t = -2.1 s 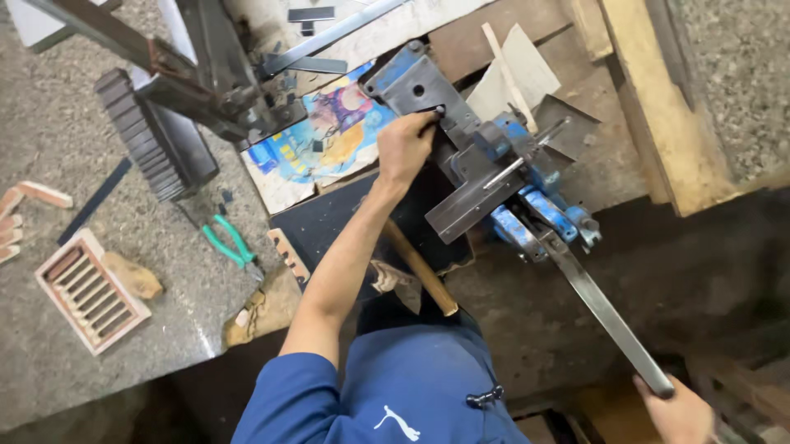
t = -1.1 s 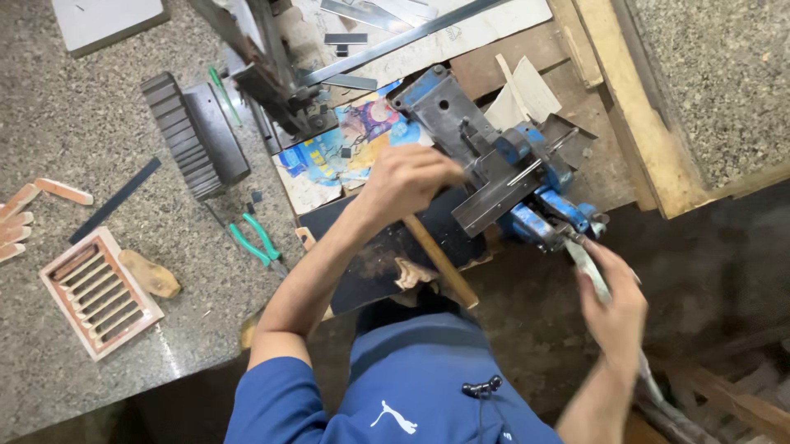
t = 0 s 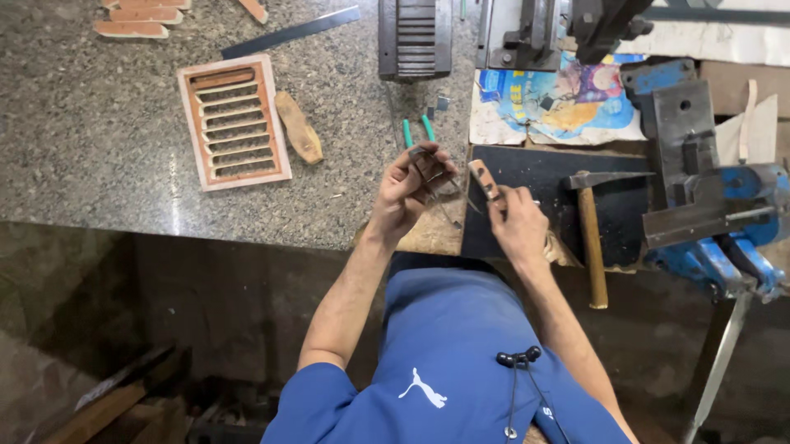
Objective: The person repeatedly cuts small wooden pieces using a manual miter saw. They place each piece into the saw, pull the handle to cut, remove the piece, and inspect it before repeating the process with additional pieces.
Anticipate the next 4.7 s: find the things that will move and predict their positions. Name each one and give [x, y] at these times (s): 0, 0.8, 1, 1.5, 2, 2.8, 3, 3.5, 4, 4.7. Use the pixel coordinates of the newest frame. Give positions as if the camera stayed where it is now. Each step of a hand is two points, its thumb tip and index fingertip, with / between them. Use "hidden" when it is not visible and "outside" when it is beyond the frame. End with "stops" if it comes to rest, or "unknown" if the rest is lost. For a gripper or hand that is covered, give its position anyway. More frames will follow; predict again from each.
bent dark steel strip: [434, 176] [448, 187] [460, 190] [471, 183] [507, 184] [539, 205] [549, 209] [544, 198] [518, 175] [662, 70]
small rounded wooden piece with black marks: [486, 183] [549, 220] [524, 212] [541, 206] [521, 208] [543, 228] [551, 232] [550, 228] [549, 221] [529, 208]
hammer with wooden handle: [590, 228] [590, 228] [590, 228] [590, 228] [590, 228] [590, 228] [590, 228] [590, 228] [590, 228] [585, 213]
left hand: [412, 169]/[434, 144] [432, 170]/[443, 143] [438, 165]/[448, 152] [461, 165]/[467, 158] [499, 184]/[507, 183] [534, 215]/[549, 202] [544, 236]/[554, 202] [532, 193]/[546, 200] [507, 171]/[514, 175] [637, 120]/[646, 100]
right hand: [487, 200]/[496, 185] [553, 212]/[574, 194] [510, 197]/[535, 172] [526, 227]/[544, 208] [508, 237]/[534, 219] [535, 243]/[558, 229] [545, 241]/[570, 230] [541, 247]/[568, 233] [537, 241]/[563, 231] [576, 206]/[600, 197]

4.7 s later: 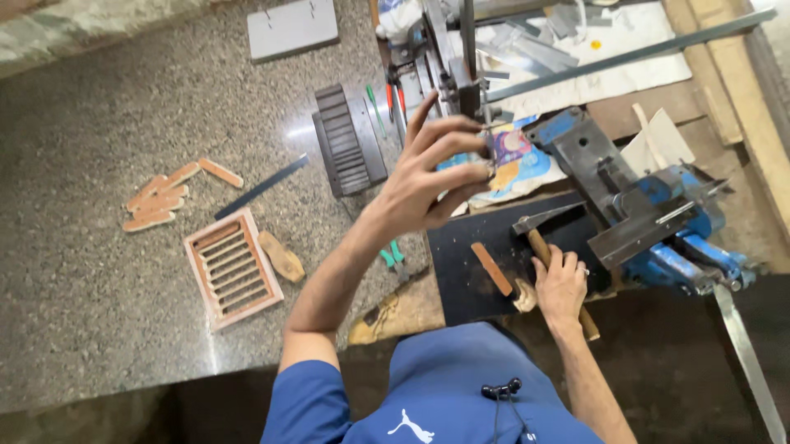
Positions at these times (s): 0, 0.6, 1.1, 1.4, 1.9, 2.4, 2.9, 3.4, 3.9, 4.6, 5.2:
bent dark steel strip: [485, 154] [475, 15] [484, 5] [487, 2] outside outside outside outside [486, 40] [412, 200] [452, 239]
small rounded wooden piece with black marks: [491, 269] [491, 269] [491, 269] [491, 269] [491, 269] [491, 269] [491, 269] [491, 269] [491, 269] [495, 253] [475, 264]
hammer with wooden handle: [547, 257] [581, 177] [527, 147] [519, 113] [559, 117] [529, 114] [527, 124] [544, 82] [545, 212] [545, 251] [545, 251]
left hand: [489, 190]/[483, 177] [468, 37]/outside [467, 54]/outside [469, 51]/outside [470, 50]/outside [472, 55]/outside [466, 43]/outside [468, 39]/outside [480, 80]/[479, 48] [393, 200]/[407, 196] [432, 244]/[445, 236]
right hand: [533, 254]/[550, 240] [580, 202]/[569, 182] [510, 142]/[514, 121] [502, 112]/[503, 108] [500, 79]/[501, 95] [505, 111]/[506, 103] [512, 118]/[514, 103] [523, 84]/[518, 102] [538, 221]/[546, 230] [495, 267]/[503, 254] [483, 289]/[489, 262]

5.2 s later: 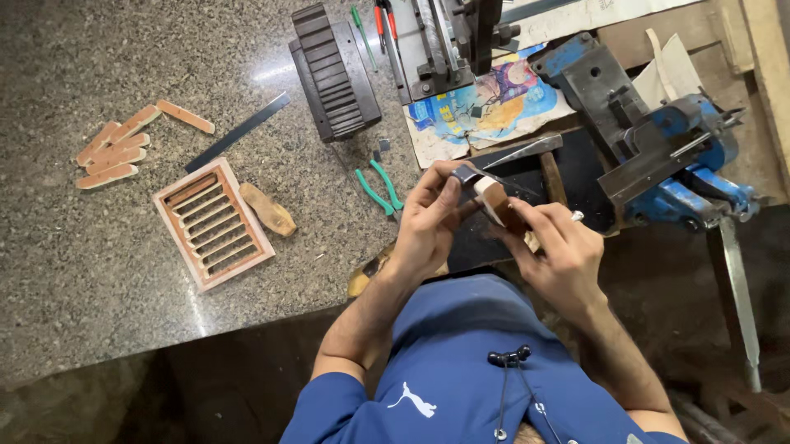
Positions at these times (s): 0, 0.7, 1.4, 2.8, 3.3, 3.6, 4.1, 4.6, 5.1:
bent dark steel strip: [470, 175] [480, 177] [506, 198] [515, 181] [478, 211] [393, 182] [337, 109] [350, 96] [360, 91]
small rounded wooden piece with black marks: [496, 201] [507, 213] [512, 225] [522, 210] [481, 211] [396, 177] [363, 134] [335, 99] [342, 94]
hammer with wooden handle: [553, 183] [553, 183] [553, 183] [553, 183] [553, 183] [553, 183] [547, 175] [435, 120] [386, 84]
left hand: [449, 181]/[462, 172] [456, 185]/[470, 183] [485, 220]/[493, 199] [499, 195]/[505, 173] [461, 198]/[470, 168] [405, 186]/[387, 156] [347, 106]/[329, 84] [361, 109]/[344, 84] [367, 109]/[349, 83]
right hand: [503, 229]/[513, 199] [511, 240]/[527, 211] [518, 242]/[533, 219] [538, 243]/[535, 217] [494, 224]/[502, 212] [481, 188]/[497, 164] [536, 177]/[554, 177] [433, 156]/[432, 109] [387, 114]/[369, 70]

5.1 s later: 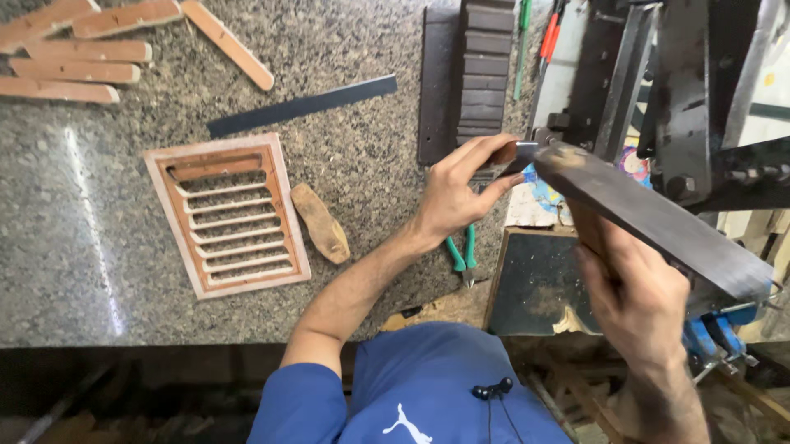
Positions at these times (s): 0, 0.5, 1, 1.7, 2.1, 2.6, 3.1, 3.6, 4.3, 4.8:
bent dark steel strip: [520, 154] [514, 162] [511, 158] [477, 192] [521, 272] [543, 317] [562, 363] [577, 386] [551, 331] [589, 341]
small rounded wooden piece with black marks: [504, 155] [502, 161] [497, 158] [520, 237] [532, 275] [550, 321] [562, 366] [572, 392] [548, 338] [587, 355]
hammer with wooden handle: [599, 210] [593, 200] [627, 200] [545, 308] [557, 301] [553, 322] stops
left hand: [518, 180]/[511, 137] [515, 182]/[513, 140] [506, 178]/[508, 137] [482, 196]/[484, 169] [530, 269]/[541, 229] [553, 305]/[561, 267] [565, 336]/[566, 322] [577, 361]/[580, 345] [550, 296]/[556, 288] [613, 334]/[622, 318]
right hand: [579, 242]/[601, 197] [578, 240]/[595, 194] [590, 236]/[627, 189] [543, 301]/[554, 272] [553, 311]/[574, 293] [536, 366]/[550, 336] [570, 404]/[570, 388] [581, 431]/[582, 412] [554, 380]/[561, 360] [573, 377]/[583, 353]

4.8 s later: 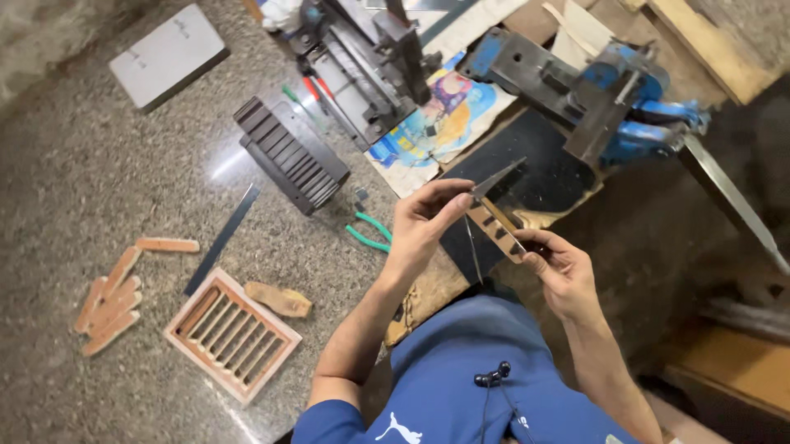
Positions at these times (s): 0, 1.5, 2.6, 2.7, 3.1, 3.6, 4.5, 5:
bent dark steel strip: [486, 220] [557, 200] [433, 272] [429, 273] [424, 264] [434, 258] [457, 245] [449, 227]
small rounded wooden piece with black marks: [496, 231] [561, 212] [439, 258] [435, 259] [431, 261] [442, 257] [461, 236] [452, 212]
left hand: [464, 200]/[468, 185] [518, 216]/[513, 201] [401, 256]/[408, 252] [395, 258]/[407, 254] [399, 257]/[404, 255] [414, 265]/[409, 247] [413, 217]/[432, 215] [402, 203]/[412, 197]
right hand: [525, 256]/[519, 232] [634, 205]/[588, 203] [479, 240]/[467, 251] [475, 240]/[460, 250] [468, 246]/[461, 250] [478, 243]/[475, 244] [502, 216]/[495, 223] [488, 193]/[472, 187]

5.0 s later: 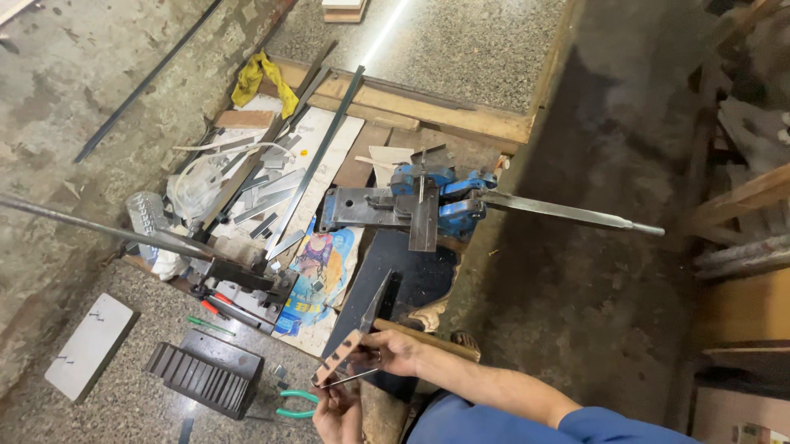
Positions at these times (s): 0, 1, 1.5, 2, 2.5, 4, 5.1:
bent dark steel strip: [343, 370] [233, 353] [210, 319] [151, 238] [98, 202] [119, 198] [219, 344]
hammer with wooden handle: [413, 335] [407, 338] [406, 336] [390, 325] [393, 314] [218, 225] [398, 325]
left hand: [299, 370]/[307, 360] [267, 386]/[260, 381] [255, 347]/[249, 341] [196, 274]/[141, 262] [133, 227]/[52, 216] [139, 237]/[39, 193] [207, 356]/[190, 338]
right hand: [351, 329]/[339, 329] [377, 336]/[382, 307] [417, 287]/[426, 249] [387, 339]/[367, 311] [388, 330]/[378, 306] [210, 239]/[206, 221] [388, 339]/[391, 324]

